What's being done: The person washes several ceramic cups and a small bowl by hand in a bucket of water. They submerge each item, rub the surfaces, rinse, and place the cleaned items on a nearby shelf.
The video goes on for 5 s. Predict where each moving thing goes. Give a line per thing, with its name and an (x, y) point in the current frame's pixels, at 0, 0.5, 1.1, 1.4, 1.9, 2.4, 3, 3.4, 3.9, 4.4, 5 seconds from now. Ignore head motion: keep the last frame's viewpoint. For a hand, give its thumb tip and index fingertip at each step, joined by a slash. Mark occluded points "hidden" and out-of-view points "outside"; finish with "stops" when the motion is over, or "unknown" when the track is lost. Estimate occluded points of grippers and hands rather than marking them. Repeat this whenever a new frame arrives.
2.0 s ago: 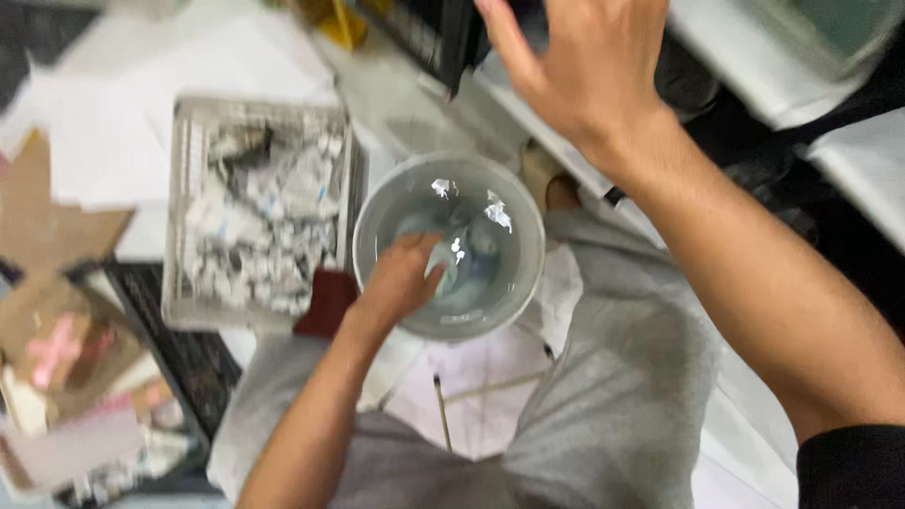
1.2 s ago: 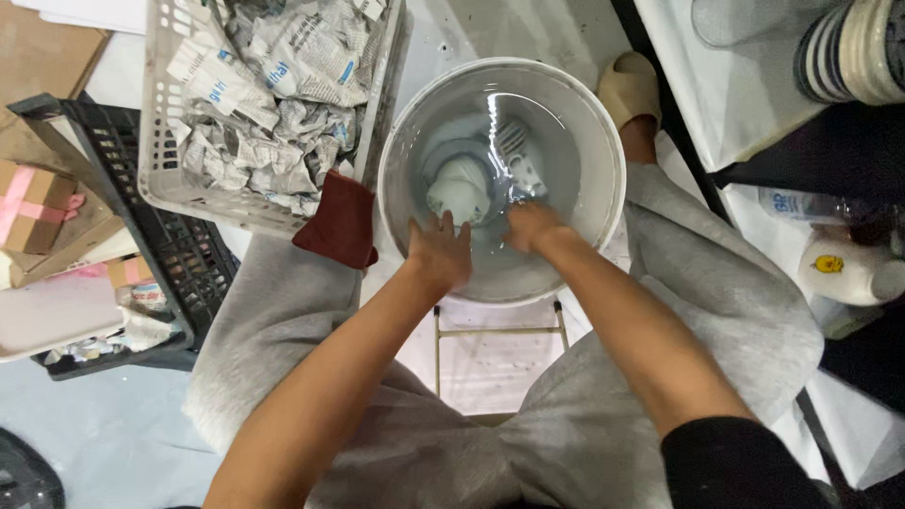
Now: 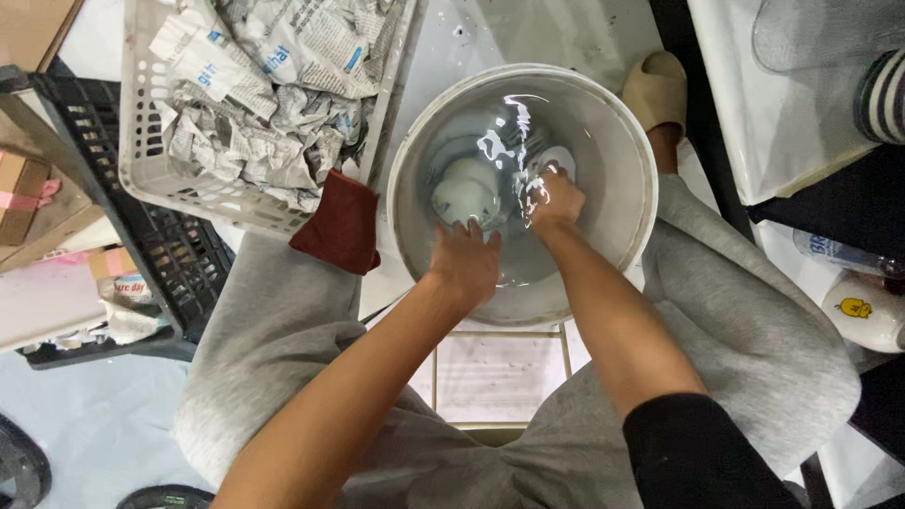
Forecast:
white teacup with colorful pattern: (554, 165) (519, 169) (530, 194) (527, 201) (515, 215) (520, 223) (514, 235) (503, 231) (538, 209) (510, 212) (527, 252)
left hand: (481, 269)/(491, 230) (506, 192)/(492, 179) (502, 202)/(503, 183) (502, 209)/(507, 179) (479, 225)/(486, 184) (487, 229)/(499, 192) (494, 218)/(510, 226) (488, 183)/(513, 203) (510, 177)/(532, 191) (465, 161)/(500, 182) (541, 201)/(523, 209)
right hand: (532, 197)/(548, 178) (531, 215)/(522, 198) (532, 255)/(524, 221) (539, 273)/(525, 247) (551, 217)/(560, 165) (527, 206)/(537, 194) (526, 202)/(524, 193) (505, 257)/(496, 239) (568, 146)/(535, 170) (542, 179)/(521, 168) (544, 180)/(513, 182)

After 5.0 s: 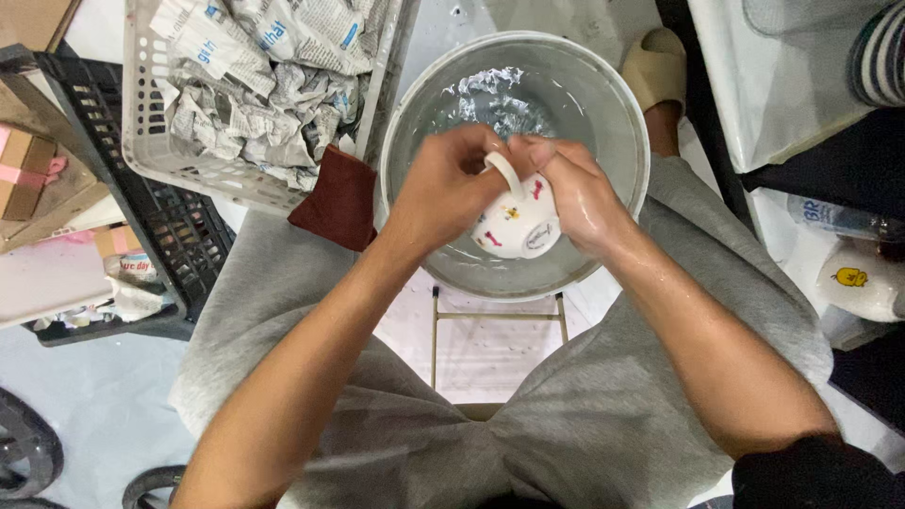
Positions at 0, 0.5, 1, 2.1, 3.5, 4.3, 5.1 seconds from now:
white teacup with colorful pattern: (518, 213) (515, 175) (545, 151) (502, 174) (523, 199) (496, 170) (497, 198)
left hand: (530, 159)/(513, 170) (481, 108)/(490, 100) (481, 136)/(495, 83) (491, 117)/(508, 134) (500, 176)/(491, 181) (478, 177)/(489, 151) (491, 174)/(495, 173)
right hand: (535, 141)/(505, 146) (551, 164)/(516, 104) (576, 91)/(545, 94) (485, 198)/(492, 113) (532, 170)/(541, 156) (513, 199)/(504, 159) (503, 171)/(499, 182)

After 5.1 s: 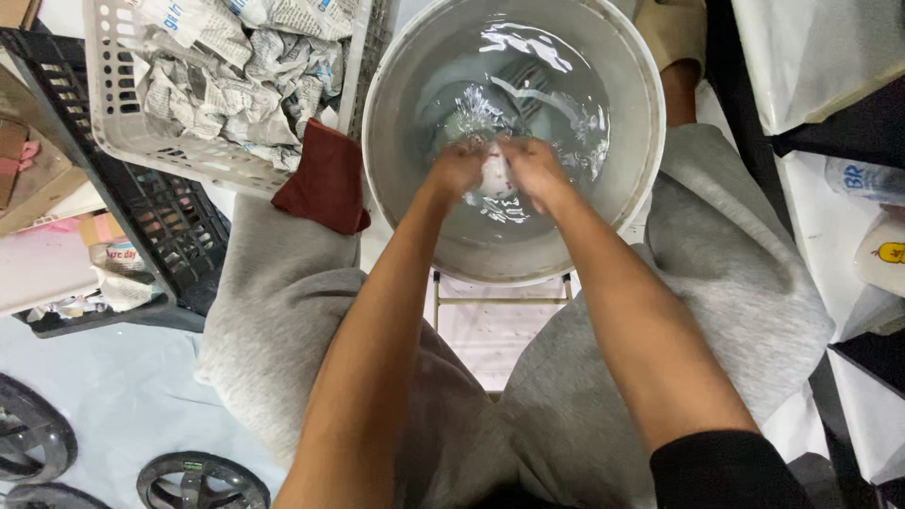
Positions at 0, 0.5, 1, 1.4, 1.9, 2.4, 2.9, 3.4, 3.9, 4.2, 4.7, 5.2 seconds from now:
white teacup with colorful pattern: (495, 171) (499, 168) (473, 151) (491, 140) (481, 138) (475, 135) (510, 113) (509, 125) (516, 130) (530, 115) (619, 10) (528, 114)
left hand: (487, 145)/(492, 144) (503, 142)/(476, 139) (466, 150)/(463, 152) (504, 122)/(477, 110) (496, 132)/(470, 109) (470, 110)/(481, 111) (372, 84)/(472, 93) (380, 77)/(514, 79) (394, 73)/(510, 89) (391, 78)/(507, 99) (396, 62)/(490, 90) (425, 50)/(511, 77)
right hand: (499, 140)/(497, 153) (504, 138)/(497, 150) (471, 166)/(467, 159) (511, 89)/(494, 109) (509, 90)/(517, 84) (508, 184)/(512, 187) (552, 167)/(533, 203) (553, 163)/(532, 209) (559, 160)/(535, 206) (569, 149)/(540, 194) (624, 150)/(577, 183) (544, 198)/(542, 194)

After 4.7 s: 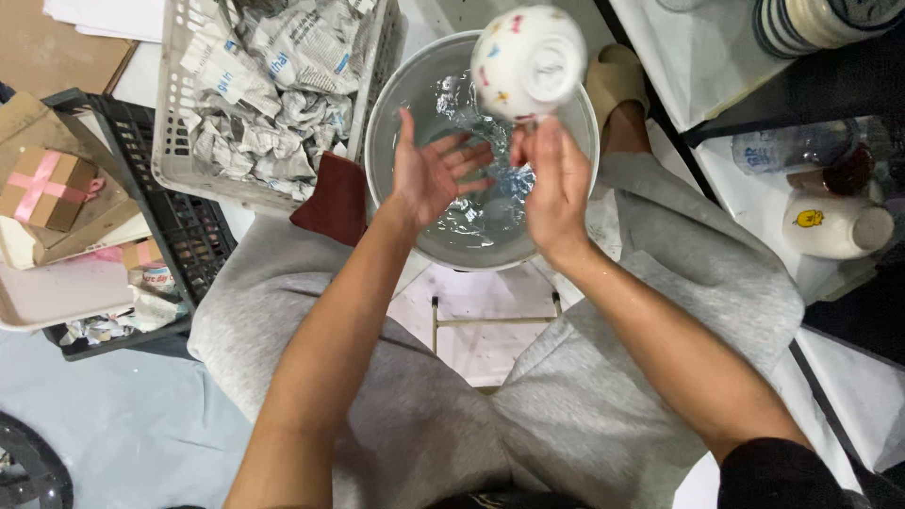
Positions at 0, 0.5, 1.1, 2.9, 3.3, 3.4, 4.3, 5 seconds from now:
white teacup with colorful pattern: (527, 62) (482, 126) (509, 175) hidden hidden hidden hidden hidden
left hand: (399, 117)/(468, 142) (417, 97)/(478, 124) (437, 93)/(470, 103) (498, 169)/(502, 154) (498, 170)/(492, 151) (487, 172)/(476, 146) (467, 238)/(472, 198) (475, 254)/(488, 209)
right hand: (546, 143)/(525, 177) (499, 180)/(500, 184) (530, 222)/(548, 214) unknown

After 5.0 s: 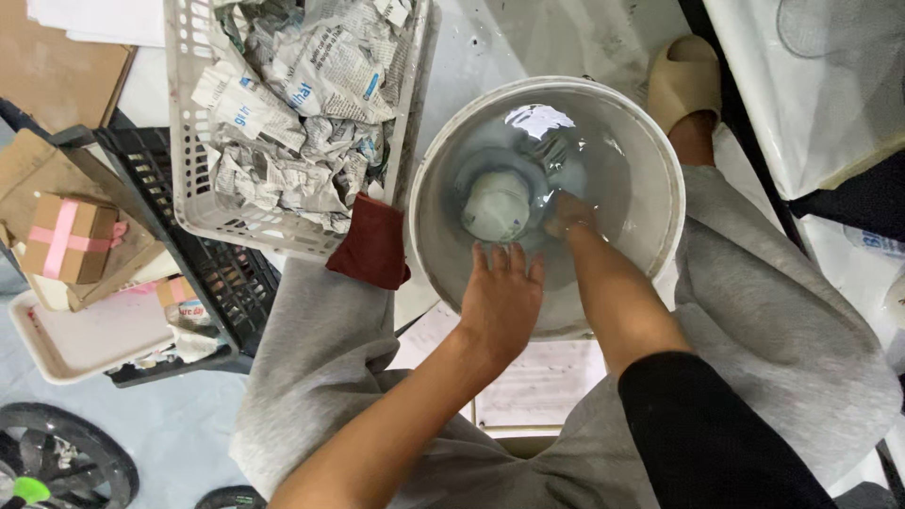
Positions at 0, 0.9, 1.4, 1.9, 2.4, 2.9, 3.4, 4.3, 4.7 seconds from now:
blue cup with white interior: (564, 184) (558, 180) (524, 230) (533, 253) (514, 238) (509, 255) (516, 262) (552, 253) (554, 257)
left hand: (516, 304)/(532, 250) (506, 297)/(504, 247) (512, 245)/(499, 227) (513, 241)/(529, 202) (498, 232)/(507, 208) (497, 199)/(515, 199) (473, 192)/(507, 212) (565, 277)/(565, 210) (559, 254)/(566, 218)
right hand: (549, 218)/(557, 208) (558, 213)/(549, 199) (541, 266)/(532, 258) (542, 293)/(524, 277) (515, 278)/(505, 267) (513, 214)/(522, 231) (521, 211)/(519, 207) (564, 188)/(547, 190) (565, 187)/(545, 194)

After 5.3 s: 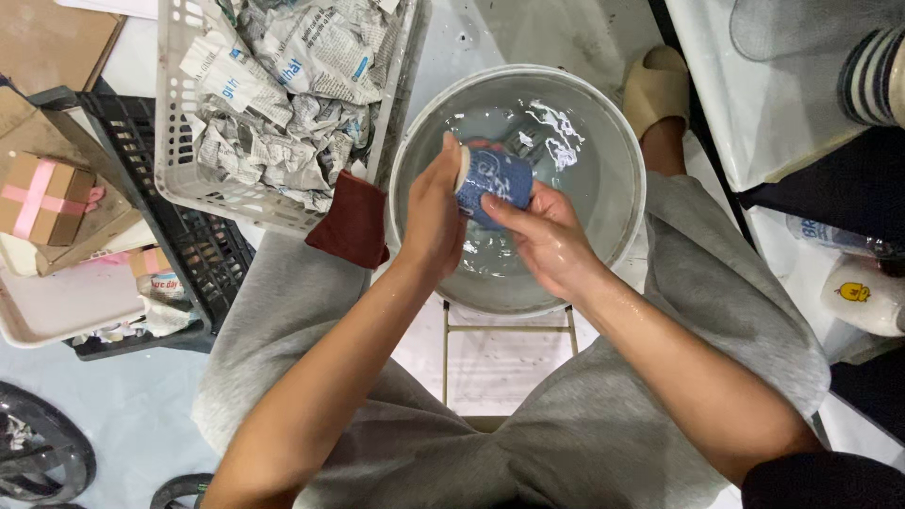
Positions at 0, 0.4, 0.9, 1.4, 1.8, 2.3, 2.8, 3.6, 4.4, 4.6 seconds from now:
blue cup with white interior: (493, 185) (514, 214) (497, 195) (489, 196) (492, 187) (498, 195) (490, 194) (481, 189) (501, 173) (494, 166)
left hand: (447, 139)/(489, 145) (491, 169)/(521, 180) (470, 146)/(507, 165) (458, 124)/(521, 169) (462, 123)/(512, 147) (471, 137)/(507, 163) (470, 133)/(506, 171) (473, 190)/(459, 180) (485, 227)/(464, 168) (490, 208)/(465, 142)
right hand: (494, 198)/(483, 179) (513, 160)/(513, 195) (474, 199)/(502, 165) (492, 208)/(493, 194) (503, 196)/(496, 188) (504, 164)/(508, 194) (477, 220)/(475, 178) (491, 227)/(482, 216) (505, 211)/(494, 197) (492, 210)/(494, 203)

